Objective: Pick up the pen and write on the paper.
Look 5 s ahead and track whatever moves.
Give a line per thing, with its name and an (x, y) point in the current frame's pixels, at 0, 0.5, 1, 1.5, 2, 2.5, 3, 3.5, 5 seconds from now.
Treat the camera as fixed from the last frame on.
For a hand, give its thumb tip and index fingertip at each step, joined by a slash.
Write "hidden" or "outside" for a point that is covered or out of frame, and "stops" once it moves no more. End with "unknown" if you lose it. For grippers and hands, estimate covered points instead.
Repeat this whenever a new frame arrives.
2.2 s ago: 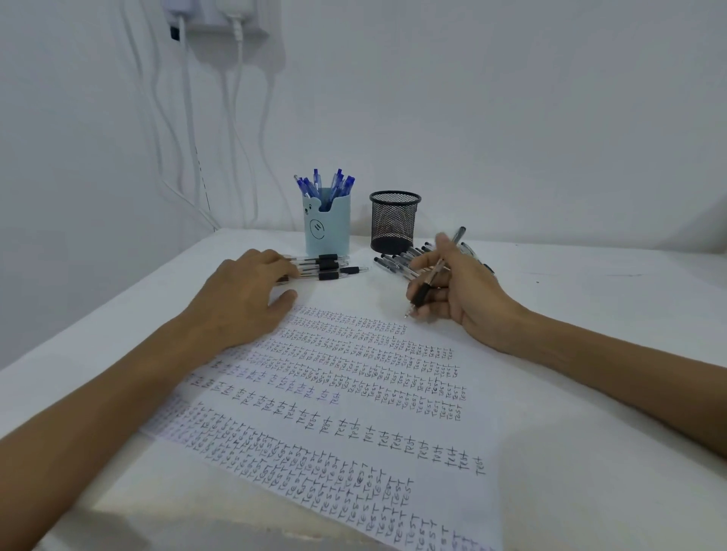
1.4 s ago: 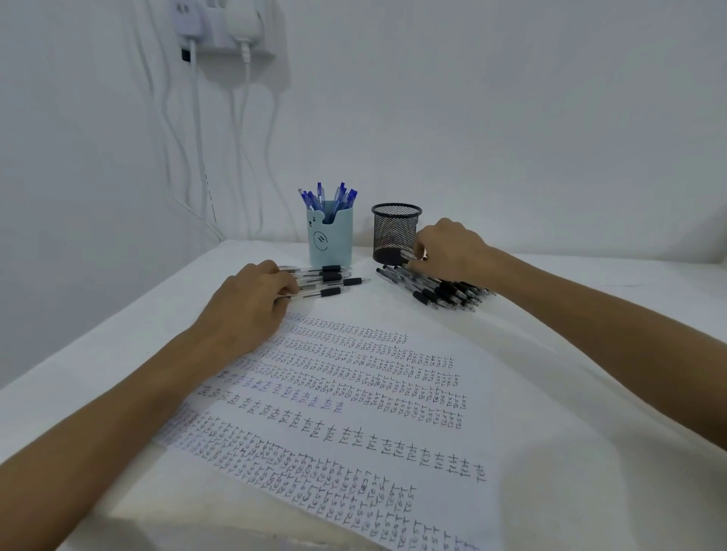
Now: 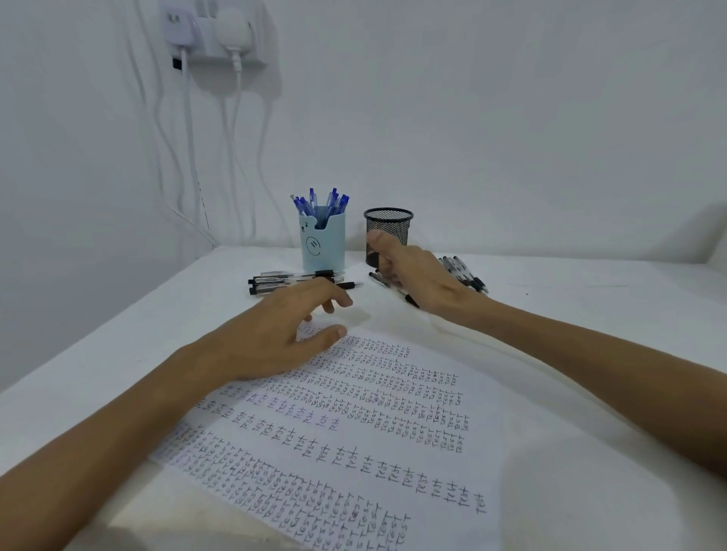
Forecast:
clear pen with black grip: hidden (448, 275) (449, 291) (445, 296) (443, 295) (441, 295) (441, 292) (454, 281) hidden
clear pen with black grip: hidden (295, 286) (295, 286) (295, 286) (295, 286) (295, 286) (295, 286) hidden (289, 267)
left hand: (344, 329)/(353, 306) (368, 388)/(388, 344) (372, 401)/(394, 359) (373, 400)/(395, 360) (373, 398)/(395, 358) (373, 398)/(395, 358) (373, 397)/(395, 358) (354, 334)/(358, 316) (294, 272)/(301, 261)
right hand: (362, 228)/(395, 275) (440, 235)/(403, 292) (412, 323)/(415, 332) (410, 337)/(417, 342) (411, 336)/(419, 341) (409, 335)/(419, 340) (409, 333)/(420, 336) (417, 281)/(412, 313) (405, 245)/(414, 249)

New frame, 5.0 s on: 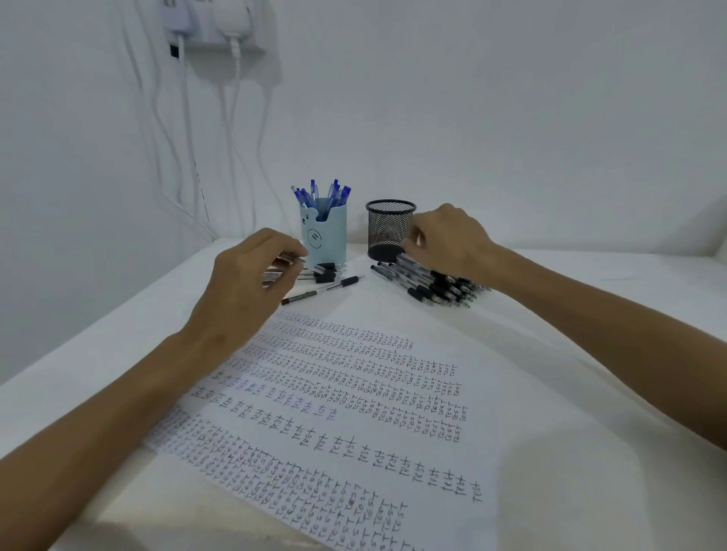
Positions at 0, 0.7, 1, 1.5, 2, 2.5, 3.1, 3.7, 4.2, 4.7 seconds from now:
clear pen with black grip: (290, 260) (368, 256) (398, 265) (443, 279) (446, 292) (446, 292) (444, 293) (445, 291) (458, 275) (448, 290)
left hand: (294, 265)/(302, 254) (325, 283)/(335, 248) (356, 337)/(368, 316) (377, 375)/(396, 343) (379, 384)/(399, 348) (378, 383)/(399, 348) (378, 386)/(396, 342) (377, 383)/(400, 349) (360, 334)/(368, 318) (314, 305)/(320, 296)
right hand: (407, 238)/(417, 242) (346, 250)/(382, 275) (383, 231)/(410, 277) (409, 287)/(407, 308) (417, 324)/(426, 331) (417, 324)/(425, 330) (416, 322)/(428, 330) (418, 320)/(429, 326) (430, 278)/(433, 301) (441, 262)/(426, 293)

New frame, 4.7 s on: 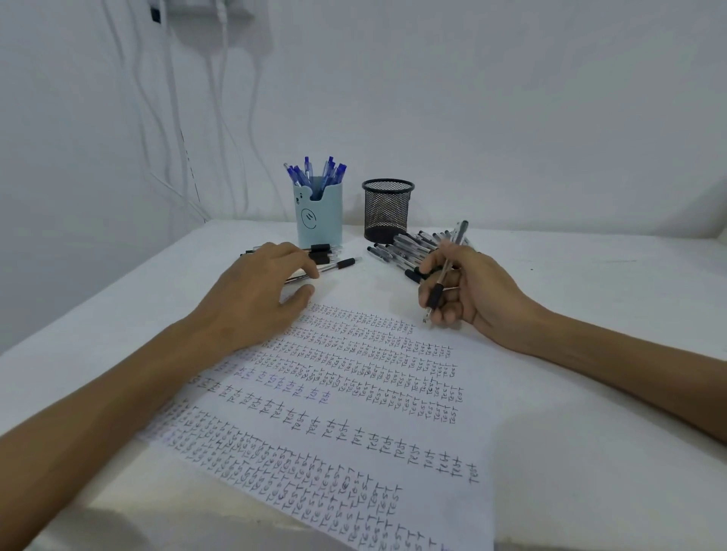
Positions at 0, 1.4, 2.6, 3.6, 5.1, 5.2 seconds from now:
clear pen with black grip: (317, 272) (314, 272) (430, 211) (444, 266) stops
left hand: (308, 287)/(314, 277) (283, 276)/(291, 267) (371, 362)/(389, 320) (371, 370)/(398, 332) stops
right hand: (440, 242)/(424, 274) (425, 211)/(433, 218) (418, 171)/(427, 239) (410, 304)/(418, 312) stops

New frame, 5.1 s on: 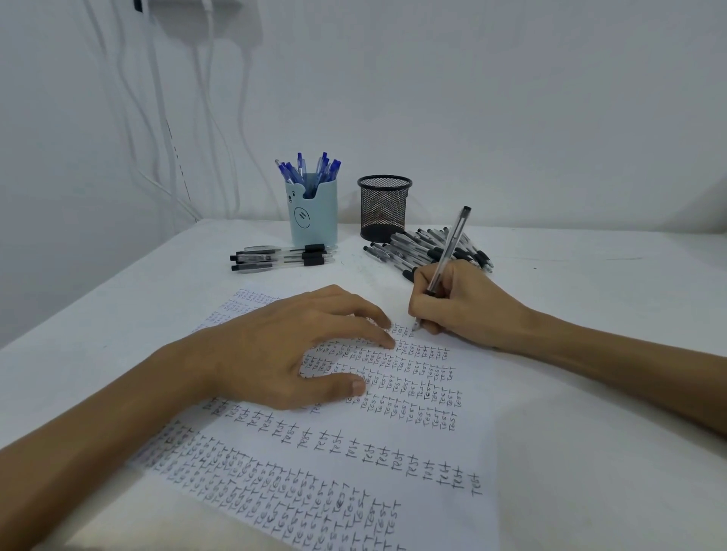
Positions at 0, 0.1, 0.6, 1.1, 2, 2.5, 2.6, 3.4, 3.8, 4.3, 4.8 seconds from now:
clear pen with black grip: (442, 267) (442, 266) (443, 263) (450, 264) (455, 223) hidden hidden hidden hidden hidden hidden
clear pen with black grip: hidden hidden hidden hidden (282, 264) (282, 264) (284, 267) (294, 269) (325, 250) (378, 254) (430, 257)
sheet of paper with handwriting: (316, 399) (316, 399) (316, 399) (316, 399) (316, 399) (316, 399) (316, 399) (316, 399) (316, 399) (314, 395) (299, 390)
left hand: (369, 381)/(397, 339) (369, 380)/(397, 338) (369, 380)/(398, 339) (320, 296)/(324, 285) (300, 296)/(295, 280) (301, 296)/(291, 285) (302, 296)/(292, 286) (271, 267)/(288, 268) (324, 265)/(311, 224) (362, 385)/(391, 328) (352, 380)/(382, 328)
right hand: (410, 308)/(420, 316) (410, 308)/(422, 316) (412, 301)/(425, 310) (414, 261)/(414, 278) (429, 224)/(462, 233) (435, 225)/(459, 235) (433, 223)/(455, 234) (362, 247)/(366, 244) (333, 258)/(342, 266) (388, 197)/(420, 246) (389, 263)/(393, 290)

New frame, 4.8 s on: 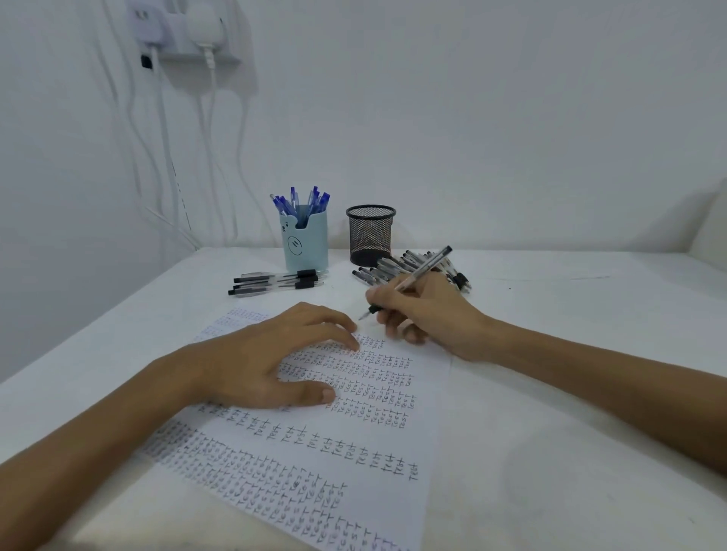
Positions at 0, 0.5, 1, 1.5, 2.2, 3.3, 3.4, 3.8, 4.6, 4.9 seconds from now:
clear pen with black grip: (407, 282) (413, 290) (412, 289) (409, 289) (414, 287) (408, 289) (402, 295) (411, 246) hidden hidden
left hand: (337, 394)/(364, 346) (338, 390)/(367, 347) (340, 395)/(367, 341) (342, 392)/(368, 346) (341, 390)/(364, 336) (317, 344)/(330, 325) (317, 345)/(330, 324) (316, 346)/(331, 324) (313, 347)/(327, 323) (302, 339)/(312, 323)
right hand: (372, 288)/(376, 311) (387, 324)/(392, 331) (384, 327)/(391, 332) (385, 325)/(394, 332) (387, 321)/(397, 329) (404, 263)/(389, 283) (395, 268)/(392, 280) (389, 233)/(403, 251) (372, 252)/(385, 265) (319, 279)/(310, 273)

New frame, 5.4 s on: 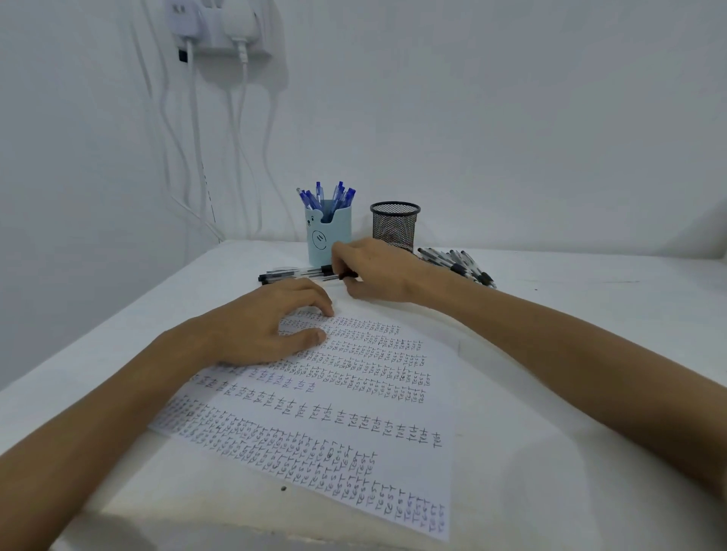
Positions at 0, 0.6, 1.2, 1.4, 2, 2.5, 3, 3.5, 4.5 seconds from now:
clear pen with black grip: (318, 278) (391, 261) (426, 275) (437, 276) (434, 285) (436, 282) (434, 281) (436, 280) (435, 259)
left hand: (324, 334)/(333, 317) (329, 335)/(339, 319) (371, 373)/(391, 337) stops
right hand: (350, 276)/(342, 267) (353, 258)/(411, 270) (409, 252)/(391, 296) (401, 298)/(405, 310) (406, 317)/(412, 323) (407, 313)/(414, 321) (406, 310)/(417, 319) (407, 307)/(419, 316) (431, 226)/(426, 260)

